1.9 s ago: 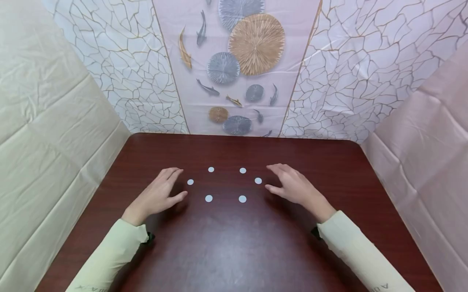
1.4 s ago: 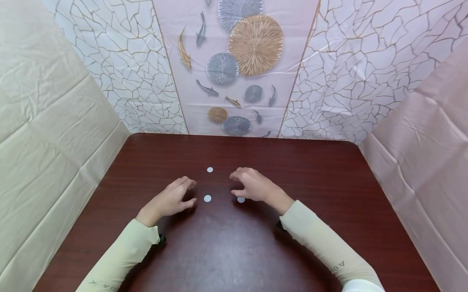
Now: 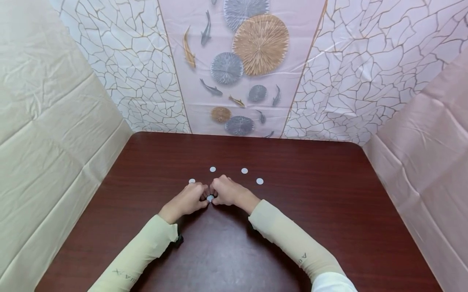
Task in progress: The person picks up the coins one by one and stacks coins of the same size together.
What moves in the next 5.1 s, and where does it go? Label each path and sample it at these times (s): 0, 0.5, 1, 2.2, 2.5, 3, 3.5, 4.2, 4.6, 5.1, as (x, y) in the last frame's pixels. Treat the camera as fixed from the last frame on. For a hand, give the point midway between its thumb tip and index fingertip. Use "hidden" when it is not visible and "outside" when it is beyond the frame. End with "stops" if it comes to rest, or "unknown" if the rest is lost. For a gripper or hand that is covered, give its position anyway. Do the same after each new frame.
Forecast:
large silver coin: (211, 198) (212, 200) (218, 203) (220, 205) (220, 205) (220, 205) (220, 205) (220, 205) (220, 205) hidden
large silver coin: (243, 199) (243, 199) (243, 199) (243, 199) (243, 199) (242, 199) (242, 198) (233, 196) (225, 201) (221, 204)
left hand: (213, 199) (215, 200) (220, 204) stops
right hand: (218, 199) (219, 201) (226, 205) (250, 197) (249, 198) (250, 200) (249, 199) (239, 196) (231, 202) (229, 204)

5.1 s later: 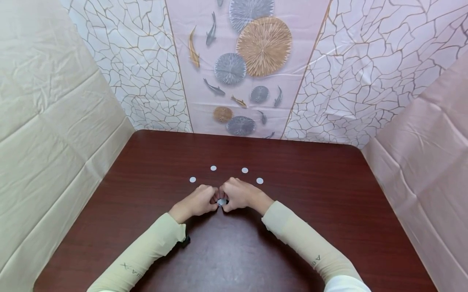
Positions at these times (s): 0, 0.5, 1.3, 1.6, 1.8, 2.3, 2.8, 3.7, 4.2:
right hand: (229, 203) (228, 203) (227, 203) (227, 203) (227, 203) (227, 203) (229, 203) (246, 191) (264, 179)

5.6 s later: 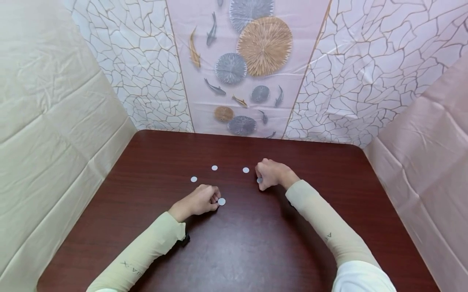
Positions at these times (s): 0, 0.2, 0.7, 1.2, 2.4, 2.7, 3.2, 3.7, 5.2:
medium silver coin: (260, 180) (260, 181) (260, 182) (264, 191) (267, 203) stops
left hand: (223, 201) (223, 201) (223, 201) (223, 202) (223, 202) (223, 200) (232, 183) (246, 172) (251, 171)
right hand: (266, 182) (266, 181) (265, 183) (269, 192) (272, 203) stops

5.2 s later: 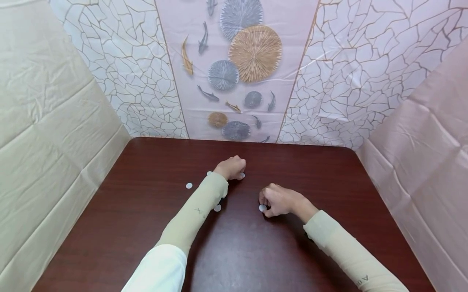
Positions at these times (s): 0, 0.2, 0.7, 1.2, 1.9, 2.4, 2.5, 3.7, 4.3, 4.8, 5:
medium silver coin: (242, 175) (243, 175) (245, 174) (246, 176) (246, 187) (252, 200) (253, 200) (260, 206) stops
left hand: (246, 175) (247, 175) (248, 175) (250, 176) (250, 188) (256, 201) (256, 202) (262, 208) stops

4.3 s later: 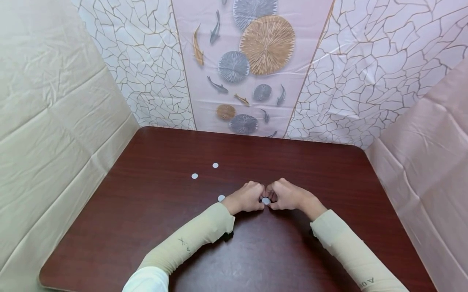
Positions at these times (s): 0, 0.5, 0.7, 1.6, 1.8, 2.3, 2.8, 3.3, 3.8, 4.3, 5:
left hand: (267, 201) (267, 199) (267, 199) (268, 199) (267, 199) (264, 199) (242, 182) (209, 171) (199, 174) stops

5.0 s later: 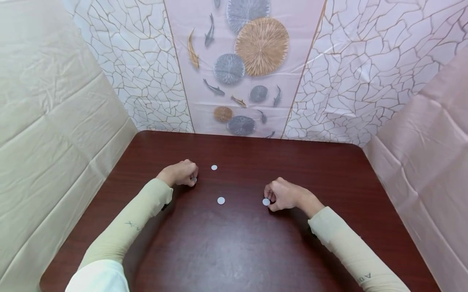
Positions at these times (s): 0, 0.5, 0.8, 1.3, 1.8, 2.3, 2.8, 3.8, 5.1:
small silver coin: (194, 179) (194, 179) (193, 180) (188, 184) (183, 193) (178, 198) stops
left hand: (197, 179) (199, 180) (198, 182) (193, 186) (188, 194) (183, 199) stops
right hand: (273, 203) (273, 203) (272, 203) (273, 203) (273, 203) (273, 203) (269, 198) (225, 170) (218, 168)

